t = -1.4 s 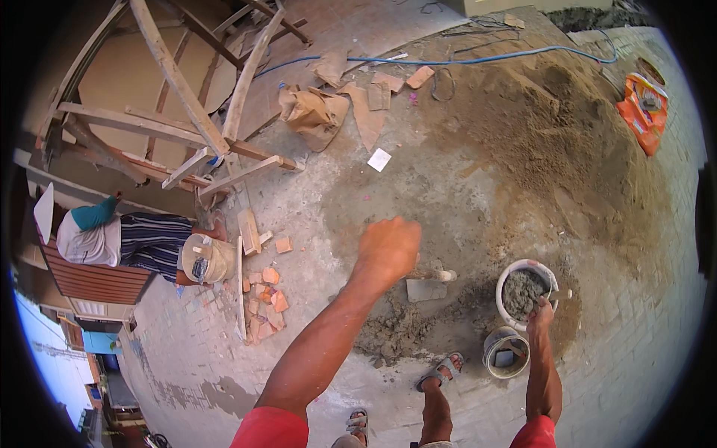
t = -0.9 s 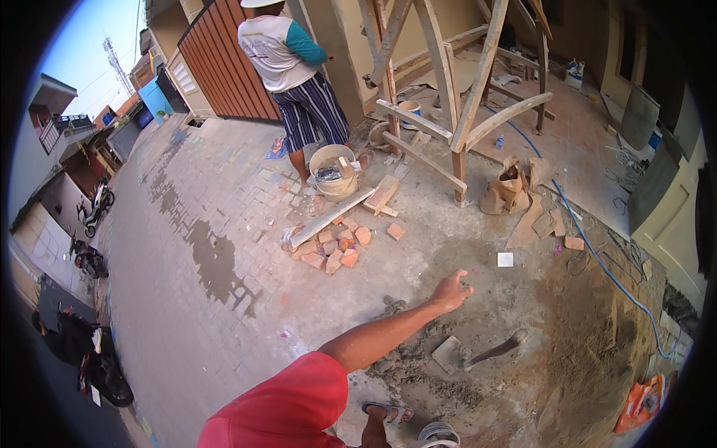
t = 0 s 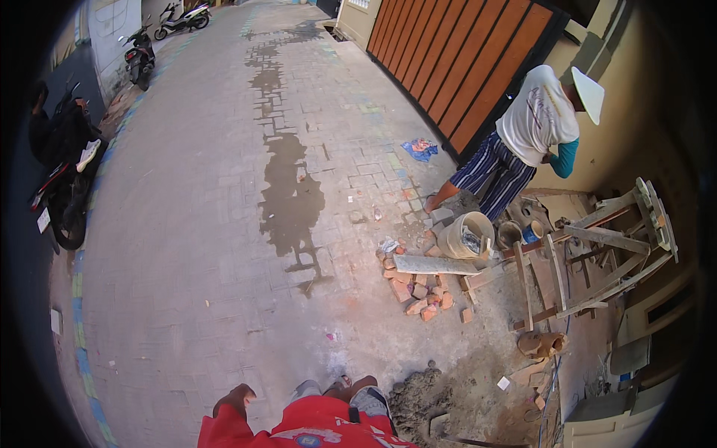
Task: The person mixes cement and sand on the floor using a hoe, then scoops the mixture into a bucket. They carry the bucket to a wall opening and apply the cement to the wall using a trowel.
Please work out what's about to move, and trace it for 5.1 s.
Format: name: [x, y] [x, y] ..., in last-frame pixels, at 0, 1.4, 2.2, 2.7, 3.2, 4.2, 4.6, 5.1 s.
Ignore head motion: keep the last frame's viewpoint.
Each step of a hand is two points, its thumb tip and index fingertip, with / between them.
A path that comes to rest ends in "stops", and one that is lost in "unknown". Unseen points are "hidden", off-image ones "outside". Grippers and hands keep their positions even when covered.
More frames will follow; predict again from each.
white mortar bucket: hidden hidden [323, 97] [315, 76] [311, 57] [315, 38] [314, 36] [318, 30]
wooden-handled trowel: hidden hidden hidden hidden [312, 54] [314, 35] [317, 31] [319, 27]
left hand: [255, 395]/[251, 395] [208, 142]/[206, 144] [235, 73]/[233, 76] [227, 57]/[226, 60] [254, 44]/[253, 46] [265, 29]/[264, 31] [272, 21]/[271, 23] [280, 17]/[279, 18]
right hand: [417, 402]/[411, 400] [353, 164]/[350, 165] [335, 89]/[331, 90] [322, 69]/[320, 70] [320, 52]/[318, 51] [319, 34]/[318, 33] [318, 32]/[317, 32] [322, 27]/[321, 26]

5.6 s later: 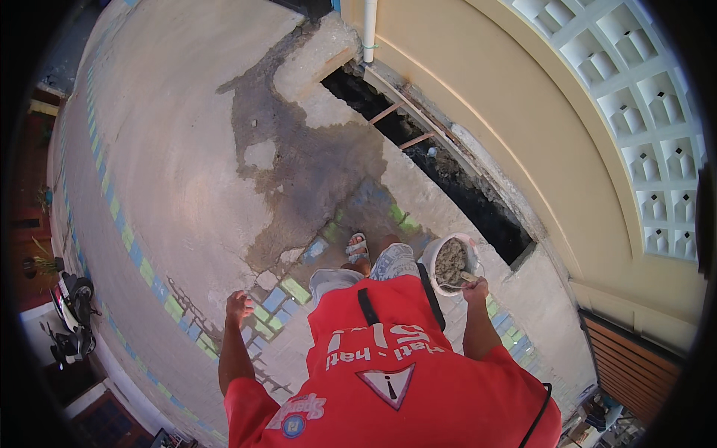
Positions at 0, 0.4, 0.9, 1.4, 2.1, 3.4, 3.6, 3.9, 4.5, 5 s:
white mortar bucket: [451, 264] [420, 261] [414, 208] [422, 183] [422, 176] stops
wooden-handled trowel: [466, 277] [431, 276] [434, 216] [439, 191] [428, 201] [430, 190] [423, 188] [436, 185] [420, 190] [425, 181]
left hand: [245, 296]/[244, 292] [210, 211]/[210, 211] [320, 72]/[324, 73] [382, 138]/[383, 140] [418, 170]/[424, 155] [422, 170]/[423, 173] stops
right hand: [480, 278]/[478, 283] [439, 272]/[435, 275] [424, 228]/[422, 230] [427, 196]/[420, 196] [429, 208]/[433, 211] [427, 197]/[431, 198] [421, 196]/[426, 196] [431, 194]/[434, 193] [420, 198]/[423, 198] [426, 189]/[428, 189]

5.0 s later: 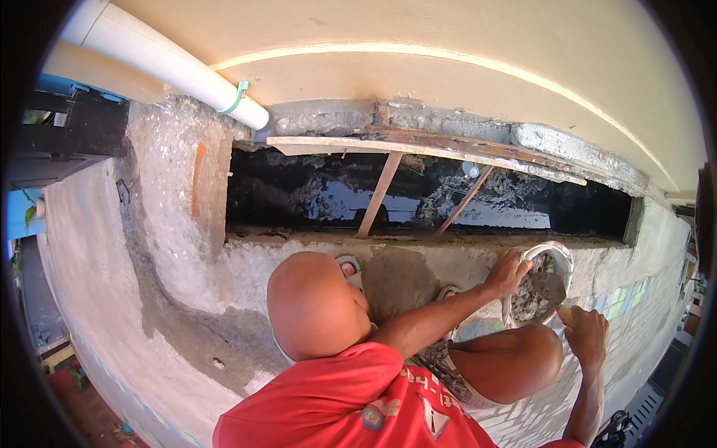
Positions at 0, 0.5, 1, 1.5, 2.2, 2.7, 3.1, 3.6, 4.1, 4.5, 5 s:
wooden-handled trowel: [557, 301] [581, 304] [535, 316] [522, 314] [537, 314] [559, 271] [529, 175] [513, 133] [520, 127] [506, 137] [515, 141]
left hand: [530, 263]/[524, 258] [530, 264]/[530, 252] [529, 260]/[523, 252] [524, 254]/[520, 255] [520, 254]/[515, 255] [505, 227]/[506, 223] [449, 170]/[442, 168] [453, 169]/[448, 160] [461, 170]/[446, 160] stops
right hand: [569, 324]/[571, 318] [582, 343]/[587, 336] [529, 342]/[532, 340] [516, 328]/[514, 325] [530, 350]/[529, 347] [565, 314]/[564, 310] [560, 208]/[561, 206] [543, 135]/[543, 155] [559, 162]/[554, 140] [536, 160]/[532, 141] [543, 165]/[538, 151]

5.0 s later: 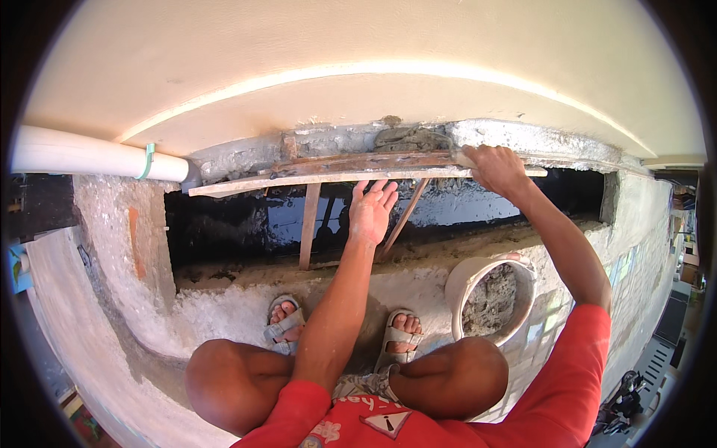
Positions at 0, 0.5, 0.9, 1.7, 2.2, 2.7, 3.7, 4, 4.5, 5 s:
wooden-handled trowel: [440, 144] [441, 126] [453, 135] [459, 135] [438, 140] [495, 144] [518, 326] [498, 322] [475, 323] [477, 329]
left hand: [379, 192]/[365, 178] [380, 192]/[365, 179] [383, 191]/[368, 179] [384, 189]/[369, 177] [385, 189]/[369, 178] [375, 186]/[366, 175] [484, 263]/[485, 256] [486, 268]/[488, 261] [473, 268]/[478, 261] [472, 267]/[475, 260]
right hand: [479, 165]/[471, 150] [484, 157]/[479, 144] [493, 156]/[490, 144] [498, 160]/[495, 153] [482, 155]/[478, 150] [530, 202]/[532, 184] [519, 360]/[527, 344] [490, 350]/[495, 343] [470, 342]/[473, 338] [471, 344]/[470, 344]

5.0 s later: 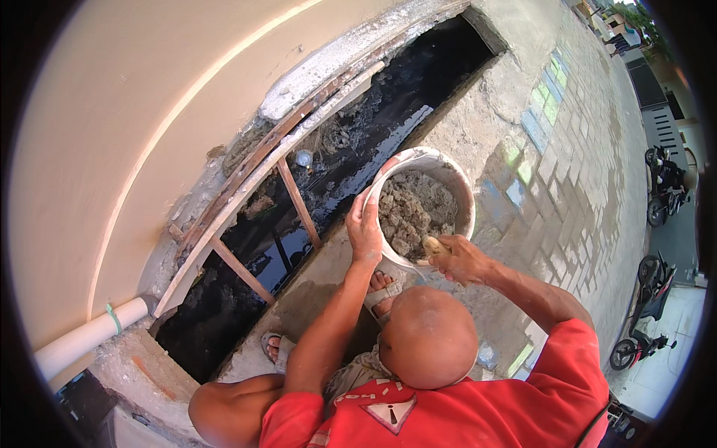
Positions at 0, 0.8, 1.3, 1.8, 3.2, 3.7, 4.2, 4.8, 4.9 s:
wooden-handled trowel: [428, 241] [455, 231] [479, 224] [298, 181] [221, 173] [236, 172] [225, 164] [218, 162] [238, 148]
left hand: [369, 195]/[373, 186] [366, 193]/[375, 183] [317, 190]/[332, 182] [246, 212]/[246, 208] [239, 221]/[240, 202] [240, 220]/[244, 197] [243, 214]/[248, 192] stops
right hand: [432, 259]/[435, 258] [475, 258]/[473, 255] [508, 248]/[505, 242] [351, 178]/[339, 162] [251, 164]/[229, 155] [266, 166]/[245, 156] [258, 164]/[240, 151] [257, 151]/[235, 145] [265, 133]/[249, 133]

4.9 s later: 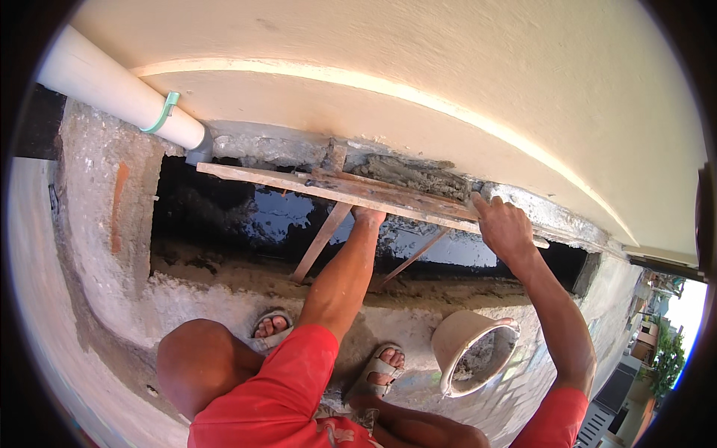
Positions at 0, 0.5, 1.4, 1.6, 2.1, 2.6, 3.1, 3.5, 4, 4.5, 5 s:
wooden-handled trowel: [457, 187] [456, 181] [462, 182] [442, 189] [440, 187] [466, 191] [474, 195] [490, 196] [537, 251] [517, 366] [481, 351]
right hand: [489, 216]/[478, 194] [485, 216]/[484, 200] [489, 210]/[481, 196] [477, 218]/[470, 207] [482, 221]/[476, 206] [494, 217]/[489, 204] [506, 229]/[499, 210] [512, 227]/[507, 211] [544, 306]/[554, 279] [516, 405]/[527, 388] [484, 385]/[488, 368]

